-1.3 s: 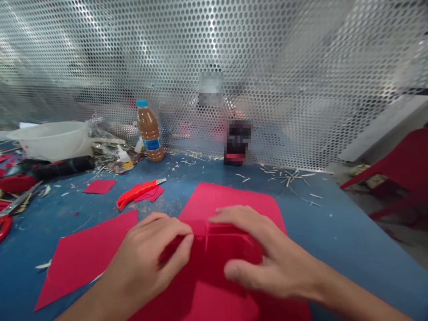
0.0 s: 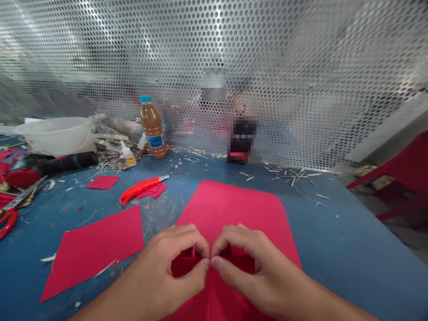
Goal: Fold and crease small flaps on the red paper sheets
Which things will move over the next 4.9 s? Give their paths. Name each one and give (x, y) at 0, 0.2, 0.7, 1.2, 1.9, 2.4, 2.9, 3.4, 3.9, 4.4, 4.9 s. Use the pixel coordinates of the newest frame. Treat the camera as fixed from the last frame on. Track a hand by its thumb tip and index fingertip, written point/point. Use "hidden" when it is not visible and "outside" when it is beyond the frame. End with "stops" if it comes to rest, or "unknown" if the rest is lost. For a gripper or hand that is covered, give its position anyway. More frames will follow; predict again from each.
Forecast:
small red paper square: (189, 267) (187, 264) (184, 239) (189, 242) (193, 243) (180, 232) (178, 223) (114, 167) (115, 181) stops
small red paper square: (234, 263) (236, 261) (241, 237) (232, 245) (234, 244) (235, 243) (235, 243) (235, 243) (234, 241) (230, 232) (237, 230)
left hand: (200, 260)/(202, 267) (204, 259)/(205, 269) (193, 233)/(200, 221) (191, 240)/(201, 236) (193, 242)/(212, 229) (179, 220)/(189, 212) (186, 235)/(191, 216) (120, 172)/(118, 158) (163, 195)/(165, 188) (200, 229)/(206, 224) (220, 222)/(211, 234)
right hand: (215, 258)/(215, 266) (215, 258)/(214, 269) (225, 225)/(218, 215) (220, 238)/(212, 229) (227, 229)/(219, 221) (229, 229)/(219, 220) (228, 228)/(218, 219) (227, 229)/(218, 220) (220, 240)/(212, 219) (224, 230)/(217, 211) (227, 213)/(224, 218)

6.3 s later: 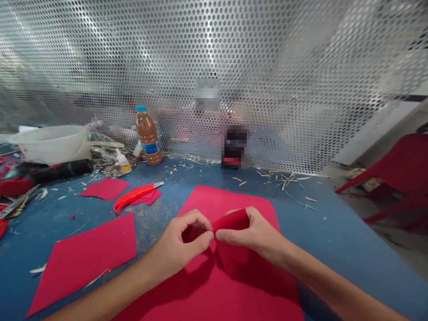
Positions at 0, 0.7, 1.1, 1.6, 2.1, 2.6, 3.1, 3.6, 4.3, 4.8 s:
left hand: (211, 233)/(208, 238) (211, 229)/(210, 236) (214, 227)/(209, 235) (213, 227)/(209, 235) (212, 224)/(211, 234) (210, 226)/(206, 235) (215, 223)/(208, 234) (210, 229)/(206, 233) (212, 227)/(209, 231) (211, 231)/(208, 234)
right hand: (216, 236)/(223, 240) (214, 237)/(218, 240) (215, 234)/(212, 232) (215, 230)/(212, 233) (216, 227)/(215, 232) (212, 238)/(211, 235) (215, 229)/(214, 240) (215, 233)/(215, 235) (218, 226)/(215, 230) (215, 232)/(215, 233)

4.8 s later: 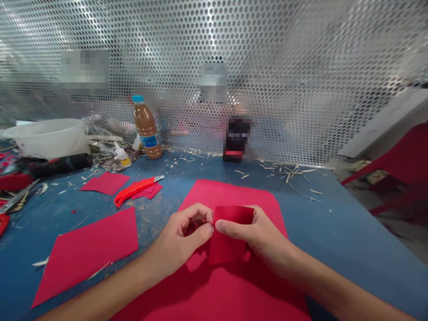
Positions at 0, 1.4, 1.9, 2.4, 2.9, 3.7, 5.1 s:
small red paper square: (230, 235) (230, 231) (227, 227) (227, 238) (218, 206) (222, 218) (223, 221)
left hand: (213, 224)/(210, 227) (214, 224)/(207, 228) (175, 198)/(176, 201) (203, 216)/(202, 201) (206, 202)/(198, 204) (214, 224)/(205, 226) (206, 205)/(209, 220)
right hand: (217, 225)/(216, 227) (219, 215)/(217, 221) (224, 208)/(218, 215) (218, 221)/(222, 217) (218, 228)/(210, 205) (224, 211)/(223, 218) (224, 211)/(216, 208)

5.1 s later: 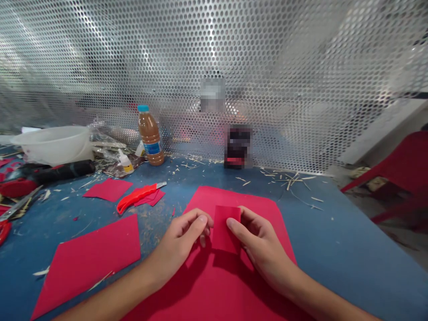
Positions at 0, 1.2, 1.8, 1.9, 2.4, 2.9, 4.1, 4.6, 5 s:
small red paper square: (226, 229) (227, 229) (227, 229) (227, 229) (218, 231) (210, 236) stops
left hand: (209, 213)/(212, 228) (213, 222)/(208, 241) (218, 233)/(210, 244) (217, 233)/(211, 244) (211, 232)/(202, 244) (196, 238)/(192, 244) stops
right hand: (227, 219)/(219, 216) (228, 219)/(223, 222) (229, 218)/(228, 226) (229, 217)/(233, 228) (249, 196)/(247, 211) (225, 243)/(212, 239) (219, 243)/(221, 236) (220, 255)/(223, 239) (220, 250)/(222, 236)

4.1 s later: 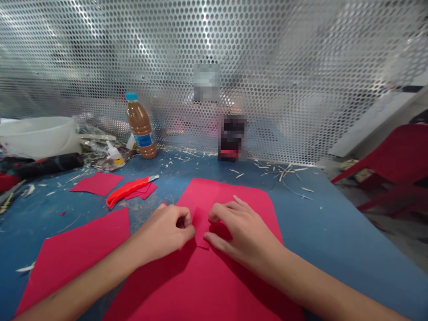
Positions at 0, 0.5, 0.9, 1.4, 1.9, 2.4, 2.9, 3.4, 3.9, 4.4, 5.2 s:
small red paper square: (202, 228) (203, 227) (202, 226) (203, 228) (205, 227) (205, 229) (201, 199) (204, 206) (209, 195) (218, 200) (204, 223)
left hand: (189, 228)/(185, 234) (189, 229)/(184, 235) (189, 230)/(184, 236) (190, 229)/(185, 234) (189, 229)/(185, 234) (191, 228)/(184, 233) (202, 206)/(196, 213) (212, 214)/(197, 222) (205, 205)/(194, 215) (205, 208)/(195, 216) (218, 230)/(203, 218)
right hand: (212, 233)/(214, 226) (213, 244)/(215, 229) (213, 239)/(215, 226) (218, 220)/(211, 217) (221, 208)/(211, 202) (212, 249)/(193, 219) (213, 212)/(210, 203) (207, 227)/(204, 209) (225, 199)/(215, 202) (231, 207)/(223, 204) (208, 226)/(210, 220)

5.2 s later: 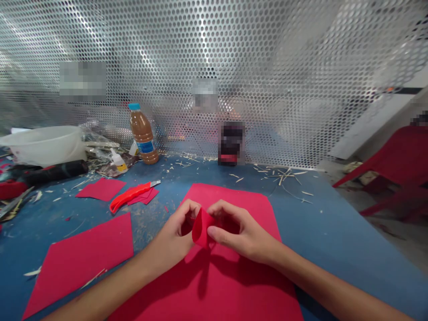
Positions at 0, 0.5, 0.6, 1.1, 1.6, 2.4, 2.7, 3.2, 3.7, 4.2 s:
small red paper square: (203, 228) (207, 205) (205, 206) (210, 226) (210, 238) (207, 225) (209, 220) (211, 216) stops
left hand: (217, 234)/(202, 223) (202, 208)/(199, 214) (204, 210)/(195, 217) (203, 212)/(197, 223) (205, 221)/(201, 229) (199, 218)/(201, 215) (196, 216)/(197, 220) (196, 215)/(197, 220) stops
right hand: (207, 230)/(209, 225) (213, 212)/(220, 217) (211, 214)/(217, 216) (212, 212)/(214, 212) (211, 218)/(209, 219) (218, 216)/(215, 218) (223, 212)/(218, 214) (225, 206)/(222, 209) stops

